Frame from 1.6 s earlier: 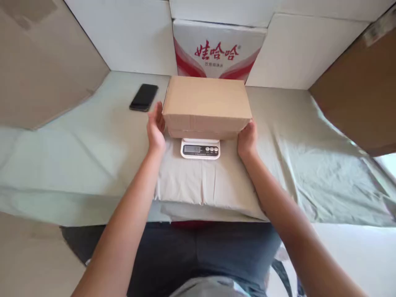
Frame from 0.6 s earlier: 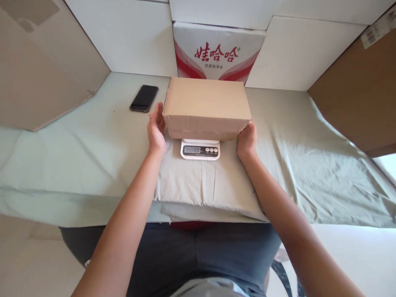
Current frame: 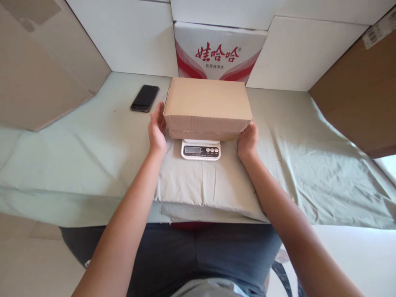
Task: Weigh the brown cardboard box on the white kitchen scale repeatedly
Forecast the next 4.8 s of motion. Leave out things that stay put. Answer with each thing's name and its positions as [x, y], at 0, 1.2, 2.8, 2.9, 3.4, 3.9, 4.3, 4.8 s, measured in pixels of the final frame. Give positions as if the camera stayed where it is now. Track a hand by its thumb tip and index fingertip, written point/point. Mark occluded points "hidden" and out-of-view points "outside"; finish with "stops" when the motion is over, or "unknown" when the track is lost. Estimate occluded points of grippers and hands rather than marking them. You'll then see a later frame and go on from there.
brown cardboard box: [208, 107] [216, 89] [207, 90] stops
left hand: [149, 112]/[165, 101] [157, 101]/[179, 104] [167, 92]/[174, 85] [165, 92]/[174, 85] [166, 91]/[175, 85] [168, 88]/[177, 86] [167, 89]/[176, 86] [166, 91]/[176, 86]
right hand: [248, 121]/[242, 115] [257, 108]/[242, 101] [230, 98]/[227, 90] [231, 99]/[229, 90] [230, 100]/[228, 92] [231, 99]/[227, 92] [231, 95]/[230, 86] [211, 151]/[217, 115]

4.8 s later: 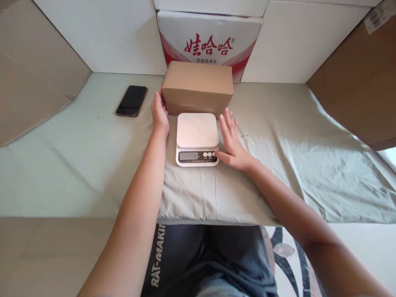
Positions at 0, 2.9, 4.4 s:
brown cardboard box: [197, 87] [197, 72] [201, 108]
left hand: [154, 91]/[165, 85] [155, 87]/[166, 85] [153, 125]/[165, 121]
right hand: [208, 156]/[212, 116] [232, 82]/[226, 66] [235, 130]/[233, 106]

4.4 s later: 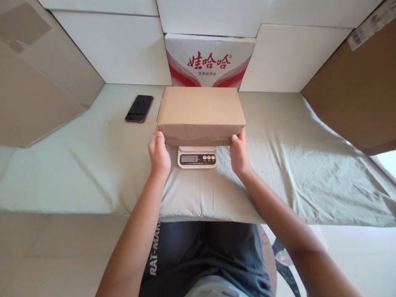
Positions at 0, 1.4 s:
left hand: [159, 130]/[169, 127] [143, 130]/[147, 112]

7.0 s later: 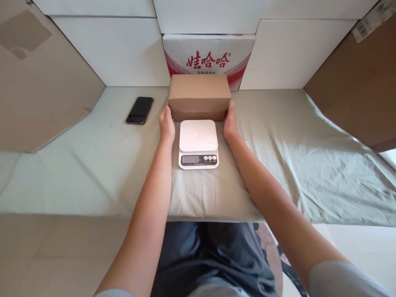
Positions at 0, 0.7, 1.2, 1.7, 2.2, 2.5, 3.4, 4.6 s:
brown cardboard box: [199, 97] [196, 90] [199, 115] stops
left hand: [167, 103]/[173, 101] [149, 121]/[156, 109] [154, 139]/[160, 126] [157, 139]/[163, 127] [157, 139]/[163, 128] [156, 139]/[164, 128] [143, 135]/[150, 120] [147, 134]/[158, 121]
right hand: [232, 99]/[222, 95] [233, 112]/[231, 90] [227, 142]/[232, 116] [229, 140]/[233, 114] [229, 140]/[233, 116] [229, 140]/[232, 117] [248, 128]/[248, 115] [247, 126]/[243, 117]

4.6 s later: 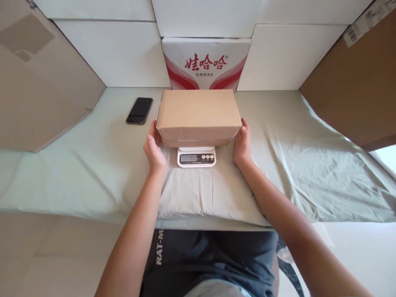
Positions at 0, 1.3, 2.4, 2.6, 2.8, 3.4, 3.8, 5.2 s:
left hand: [146, 133]/[157, 121] [148, 133]/[162, 122] [148, 133]/[164, 126] [148, 133]/[164, 126] [149, 133]/[163, 126] [148, 133]/[164, 125] [149, 133]/[165, 127] [148, 136]/[163, 122]
right hand: [243, 126]/[240, 117] [237, 126]/[235, 118] [236, 127]/[233, 119] [235, 127]/[234, 120] [235, 126]/[233, 120] [236, 126]/[231, 121] [235, 126]/[232, 123] [241, 130]/[233, 118]

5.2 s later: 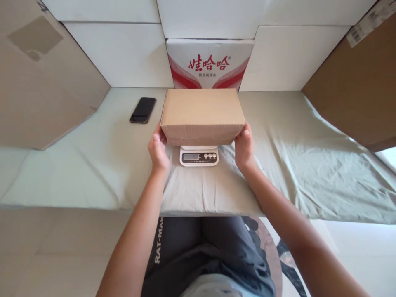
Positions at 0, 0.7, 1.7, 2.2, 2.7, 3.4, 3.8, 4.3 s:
brown cardboard box: [202, 116] [203, 108] [198, 97] [200, 97] [201, 97] [202, 110] [202, 115] [200, 117]
left hand: [152, 134]/[166, 121] [148, 123]/[168, 117] [164, 98]/[176, 100] [160, 100]/[170, 99] [168, 97]/[177, 99] [155, 136]/[171, 124] [156, 138]/[171, 126] [156, 138]/[171, 129]
right hand: [244, 129]/[236, 117] [242, 127]/[230, 110] [224, 100]/[220, 94] unknown

